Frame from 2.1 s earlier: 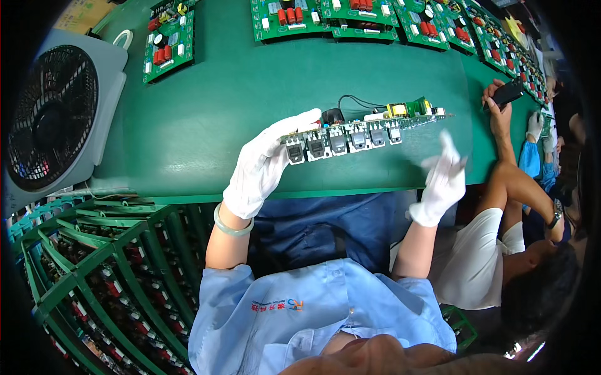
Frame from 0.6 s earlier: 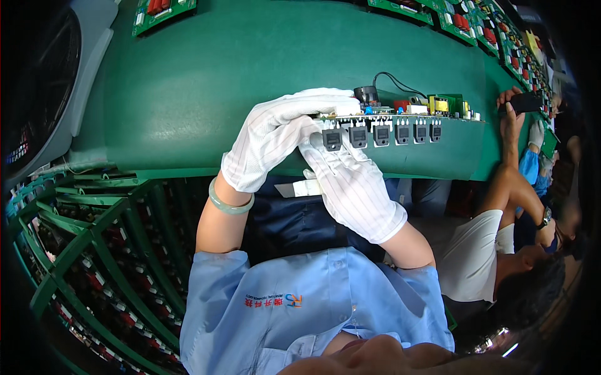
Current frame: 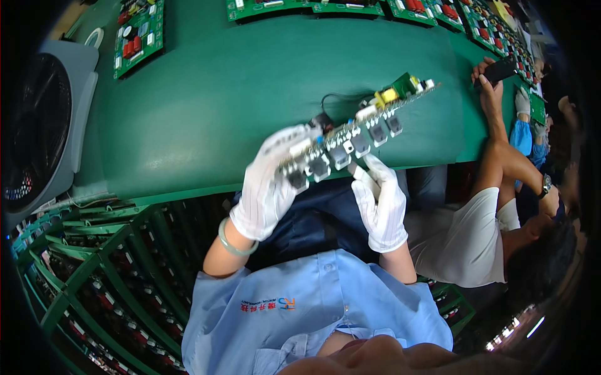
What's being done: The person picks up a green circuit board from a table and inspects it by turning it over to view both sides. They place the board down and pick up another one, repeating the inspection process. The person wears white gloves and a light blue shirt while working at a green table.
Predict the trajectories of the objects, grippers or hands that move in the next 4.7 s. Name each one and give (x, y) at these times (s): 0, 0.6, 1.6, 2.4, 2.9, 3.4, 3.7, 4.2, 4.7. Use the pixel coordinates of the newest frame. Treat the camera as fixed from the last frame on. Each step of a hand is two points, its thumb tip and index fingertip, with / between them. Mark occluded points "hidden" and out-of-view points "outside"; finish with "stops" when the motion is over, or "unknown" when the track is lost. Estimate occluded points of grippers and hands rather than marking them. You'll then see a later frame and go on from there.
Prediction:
green circuit board: (357, 131) (348, 154) (352, 155) (360, 128) (354, 121) stops
small knife with white handle: (364, 178) (368, 183) (375, 179) (386, 176) (372, 169) (364, 168) stops
left hand: (304, 165)/(305, 132) (304, 187)/(302, 161) (306, 192)/(300, 167) (292, 178)/(318, 129) (296, 153)/(315, 125) (296, 161)/(318, 127) (296, 163)/(319, 126) (295, 166)/(320, 127) (296, 158)/(317, 127)
right hand: (353, 183)/(371, 157) (361, 181)/(371, 169) (367, 176)/(377, 167) (372, 178)/(398, 144) (361, 161)/(371, 148) (355, 167)/(361, 152) stops

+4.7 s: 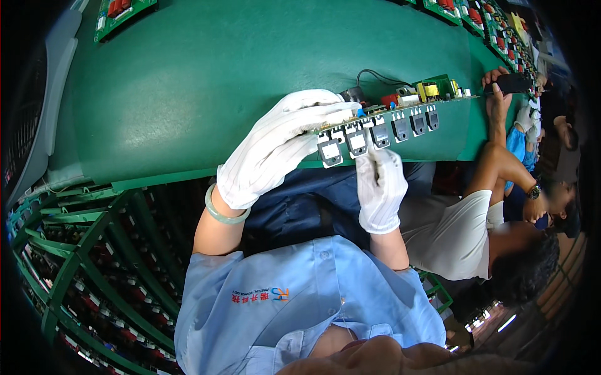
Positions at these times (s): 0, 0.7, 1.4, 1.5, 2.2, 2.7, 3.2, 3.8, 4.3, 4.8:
green circuit board: (389, 115) (389, 115) (390, 117) (389, 117) (334, 50) (207, 19) (312, 70) (328, 135) (318, 111) (318, 112)
small knife with white handle: (372, 159) (364, 165) (344, 169) (335, 173) (439, 152) (274, 211) (388, 166) (446, 135) (316, 201) (313, 200)
left hand: (317, 144)/(345, 112) (315, 150)/(345, 113) (319, 144)/(347, 116) (316, 148)/(345, 117) (266, 84)/(262, 63) (152, 119)/(139, 88) (329, 184)/(303, 126) (255, 152)/(218, 80) (255, 131)/(240, 67) (255, 135)/(236, 69)
right hand: (364, 152)/(371, 142) (354, 157)/(360, 146) (336, 167)/(340, 153) (327, 171)/(329, 156) (460, 142)/(443, 124) (274, 209)/(259, 216) (369, 169)/(369, 169) (421, 133)/(409, 95) (317, 181)/(310, 144) (319, 180)/(304, 145)

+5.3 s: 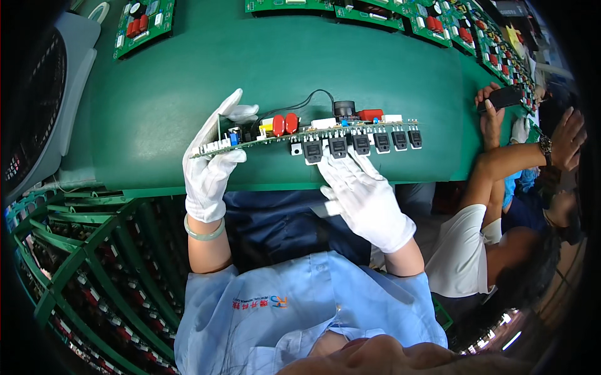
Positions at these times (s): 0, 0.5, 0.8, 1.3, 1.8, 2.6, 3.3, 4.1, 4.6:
green circuit board: (305, 133) (306, 123) (305, 121) (308, 125) (310, 119) (300, 127) (297, 127) (302, 129) (303, 129)
small knife with white handle: (329, 208) hidden hidden hidden (427, 140) (416, 144) stops
left hand: (249, 155)/(235, 96) (238, 140)/(229, 92) (239, 137)/(230, 88) (249, 144)/(240, 90) (246, 138)/(240, 87) (194, 110)/(219, 109) (175, 112)/(214, 109) (208, 117)/(229, 104) (209, 121)/(230, 107)
right hand: (330, 195)/(326, 164) (368, 181)/(372, 150) (393, 158)/(400, 144) (389, 155)/(396, 142) (405, 130)/(401, 118) (385, 137)/(380, 117) (384, 138)/(378, 120) (389, 134)/(383, 117) (392, 131)/(385, 114)

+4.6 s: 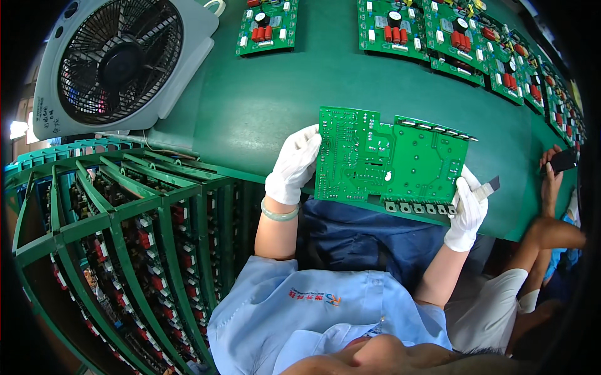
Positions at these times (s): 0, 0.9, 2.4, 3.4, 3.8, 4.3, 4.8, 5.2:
left hand: (320, 133)/(336, 127) (321, 140)/(337, 132) (315, 126)/(329, 116) (316, 137)/(331, 121) (313, 143)/(328, 124) (314, 147)/(330, 124) (319, 139)/(334, 124) (319, 137)/(335, 124)

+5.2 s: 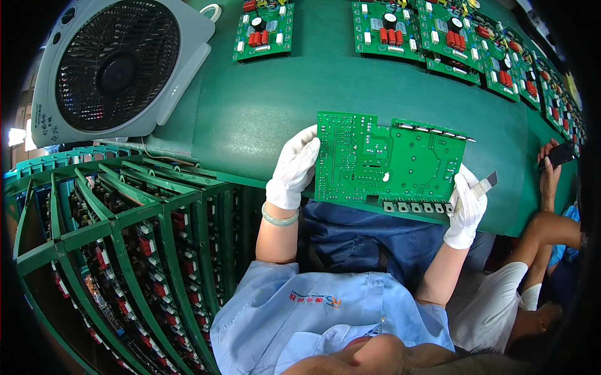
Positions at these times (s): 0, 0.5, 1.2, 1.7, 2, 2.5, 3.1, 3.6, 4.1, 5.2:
green circuit board: (389, 162) (389, 162) (390, 164) (389, 167) (387, 166) (390, 168) (389, 165) (382, 160) (349, 132) (337, 125)
small knife with white handle: (480, 188) (481, 189) (480, 188) (480, 188) (479, 190) (478, 193) (477, 197) (442, 193) (443, 191) hidden
left hand: (318, 140)/(333, 127) (315, 136)/(332, 125) (318, 141)/(335, 127) (314, 144)/(332, 128) (317, 134)/(335, 113) (314, 130)/(332, 119) (316, 135)/(331, 108) (312, 136)/(326, 117) (325, 171)/(296, 132) (377, 181)/(358, 137)
right hand: (460, 176)/(456, 162) (460, 175)/(457, 161) (460, 177)/(457, 162) (457, 178)/(454, 165) (456, 181)/(451, 168) (453, 184)/(453, 172) (452, 184)/(452, 171) (437, 202)/(435, 199) (441, 180)/(440, 169) (438, 174)/(435, 167)

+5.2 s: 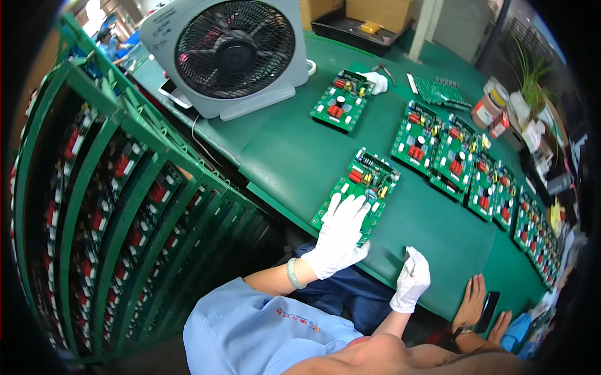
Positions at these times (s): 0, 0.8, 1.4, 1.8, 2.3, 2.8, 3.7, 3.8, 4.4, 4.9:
green circuit board: (357, 195) (272, 137) (266, 134) stops
green circuit board: (343, 99) (343, 99) (341, 96) (366, 93) (391, 240) (385, 237) (378, 247) stops
small knife with white handle: hidden hidden hidden hidden (439, 272) (430, 280) (433, 288) stops
left hand: (367, 243)/(370, 205) (272, 163)/(266, 133) (347, 89)/(340, 75) (368, 92)/(368, 82) (399, 235)/(407, 230) (354, 198)/(355, 194) (342, 206)/(344, 203) stops
right hand: (410, 257)/(410, 251) (412, 259)/(411, 252) (407, 255)/(407, 251) (411, 261)/(412, 255) (434, 263)/(435, 256) (422, 268)/(421, 264) (421, 277)/(423, 271) stops

